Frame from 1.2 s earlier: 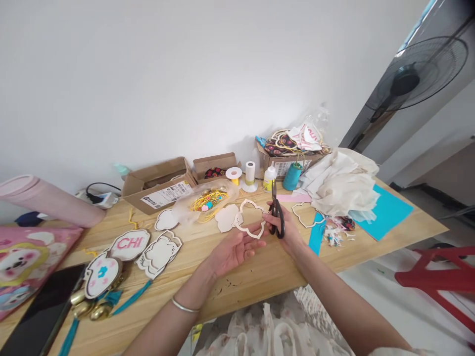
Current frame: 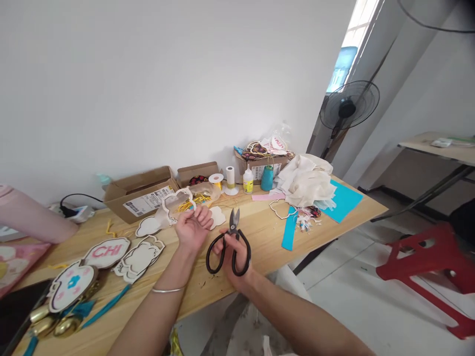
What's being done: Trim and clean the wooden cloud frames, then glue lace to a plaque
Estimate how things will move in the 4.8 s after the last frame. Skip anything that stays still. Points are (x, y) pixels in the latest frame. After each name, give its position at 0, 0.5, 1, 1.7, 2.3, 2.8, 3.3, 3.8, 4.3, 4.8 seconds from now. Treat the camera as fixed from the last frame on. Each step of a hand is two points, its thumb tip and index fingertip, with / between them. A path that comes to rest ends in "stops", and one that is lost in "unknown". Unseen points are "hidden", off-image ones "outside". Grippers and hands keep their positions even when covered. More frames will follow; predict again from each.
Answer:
wooden cloud-shaped frame: (178, 206) (191, 205) (219, 212) (226, 219) (227, 218) (227, 217) (228, 217) (233, 221) (227, 217) (227, 216)
black-handled scissors: (231, 243) (250, 226) (273, 210) (261, 226) (262, 226) (262, 226) (262, 226) (265, 220) (261, 223) (262, 224)
left hand: (198, 211)/(194, 216) (207, 213)/(202, 218) (233, 222)/(231, 228) (244, 227)/(244, 234) (243, 224)/(243, 234) (243, 225)/(242, 235) (244, 227)/(242, 237) (246, 231)/(243, 243) (243, 226)/(239, 238) (243, 225)/(236, 236)
right hand: (231, 234)/(226, 230) (245, 220)/(243, 217) (269, 205)/(264, 201) (258, 229)/(252, 221) (261, 227)/(255, 220) (261, 227)/(255, 221) (261, 227)/(255, 222) (263, 221)/(259, 214) (260, 226)/(253, 218) (261, 226)/(255, 220)

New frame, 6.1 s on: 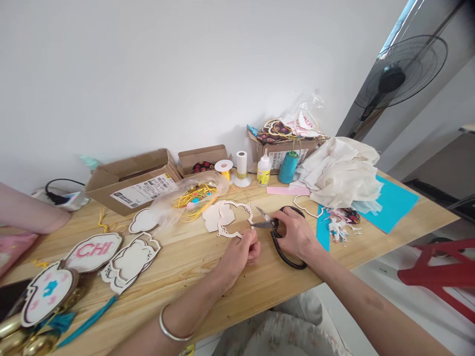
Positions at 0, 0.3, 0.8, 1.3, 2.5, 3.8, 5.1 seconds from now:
wooden cloud-shaped frame: (235, 219) (241, 224) (236, 219) (237, 218) (228, 216) (227, 216) (226, 212)
left hand: (256, 231)/(248, 249) (259, 238)/(252, 260) (257, 232)/(249, 250) (257, 234)/(250, 247) (248, 227)/(243, 243) (247, 230)/(236, 239) (244, 226)/(236, 238)
right hand: (278, 231)/(271, 223) (280, 224)/(275, 216) (278, 232)/(268, 222) (278, 232)/(269, 221) (251, 221)/(251, 225) (246, 220)/(250, 222) (248, 202)/(246, 208)

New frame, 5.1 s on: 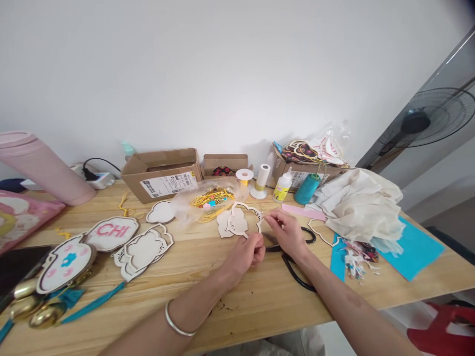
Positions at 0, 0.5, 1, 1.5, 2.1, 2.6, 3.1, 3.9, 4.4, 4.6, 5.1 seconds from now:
left hand: (261, 238)/(252, 249) (264, 238)/(255, 250) (263, 239)/(251, 250) (262, 224)/(266, 241) (256, 229)/(265, 240) (258, 225)/(266, 239) (261, 230)/(267, 244) (258, 233)/(262, 248) (257, 229)/(260, 241) (259, 231)/(261, 242) (254, 228)/(259, 241)
right hand: (268, 214)/(264, 220) (270, 217)/(271, 224) (267, 220)/(266, 216) (268, 222)/(268, 230) (273, 213)/(274, 223) (339, 242)/(342, 249) (274, 233)/(272, 239) (264, 224)/(262, 234) (262, 225)/(260, 231) (264, 227)/(262, 232) (264, 220)/(261, 225)

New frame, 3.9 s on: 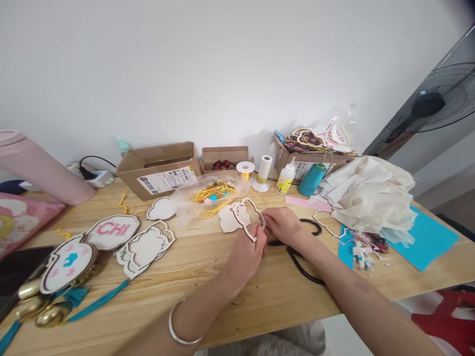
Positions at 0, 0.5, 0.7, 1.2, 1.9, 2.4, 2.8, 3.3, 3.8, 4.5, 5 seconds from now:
right hand: (266, 217)/(265, 227) (264, 219)/(262, 225) (266, 220)/(264, 226) (266, 213)/(263, 219) (266, 220)/(262, 228) (265, 220)/(262, 229) (263, 220)/(258, 226) (265, 224)/(263, 231) (262, 220)/(262, 231) (265, 227)/(263, 230) (262, 216)/(262, 228)

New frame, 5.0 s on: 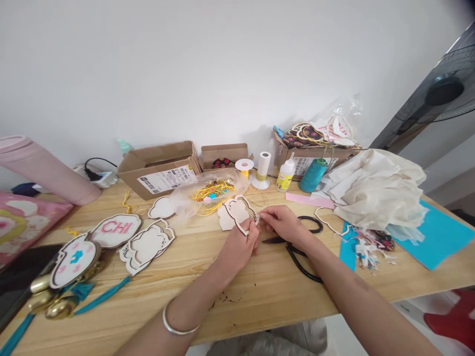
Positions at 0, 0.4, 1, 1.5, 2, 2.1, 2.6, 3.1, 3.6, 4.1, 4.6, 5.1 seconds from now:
wooden cloud-shaped frame: (240, 216) (240, 213) (249, 211) (245, 215) (250, 220) (247, 219) stops
left hand: (256, 223)/(259, 235) (258, 219)/(256, 235) (264, 224)/(258, 243) (261, 224)/(258, 239) (262, 232)/(269, 244) (262, 231)/(268, 242) (256, 231)/(266, 238) (262, 239)/(264, 249) (262, 233)/(261, 244) (265, 229)/(261, 243) stops
right hand: (260, 214)/(261, 226) (260, 216)/(260, 223) (278, 194)/(272, 203) (257, 213)/(258, 217) (275, 196)/(275, 200) (275, 196)/(275, 199) (320, 219)/(314, 219) (272, 218)/(267, 204) (262, 218)/(256, 208) (263, 227)/(260, 215) stops

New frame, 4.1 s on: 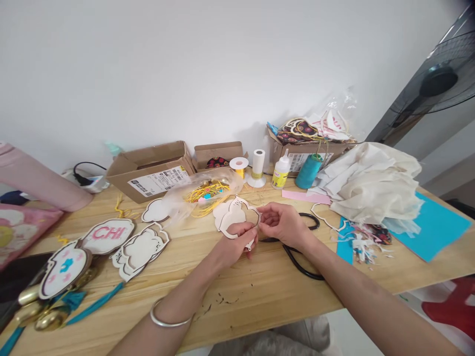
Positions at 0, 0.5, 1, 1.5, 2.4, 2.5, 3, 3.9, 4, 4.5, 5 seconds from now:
left hand: (260, 229)/(256, 243) (262, 228)/(256, 244) (261, 228)/(256, 243) (263, 231)/(257, 244) (255, 226)/(251, 241) (255, 226)/(250, 241) (257, 227)/(252, 242) (258, 226)/(257, 241) (261, 228)/(258, 244) (255, 230)/(251, 246) (260, 240)/(256, 250)
right hand: (258, 227)/(255, 214) (259, 226)/(253, 212) (258, 226)/(252, 215) (260, 226)/(255, 221) (258, 220)/(257, 230) (259, 219)/(258, 228) (261, 223)/(263, 230) (258, 221)/(263, 228) (264, 217)/(268, 225) (302, 206)/(310, 217) (313, 225)/(313, 219)

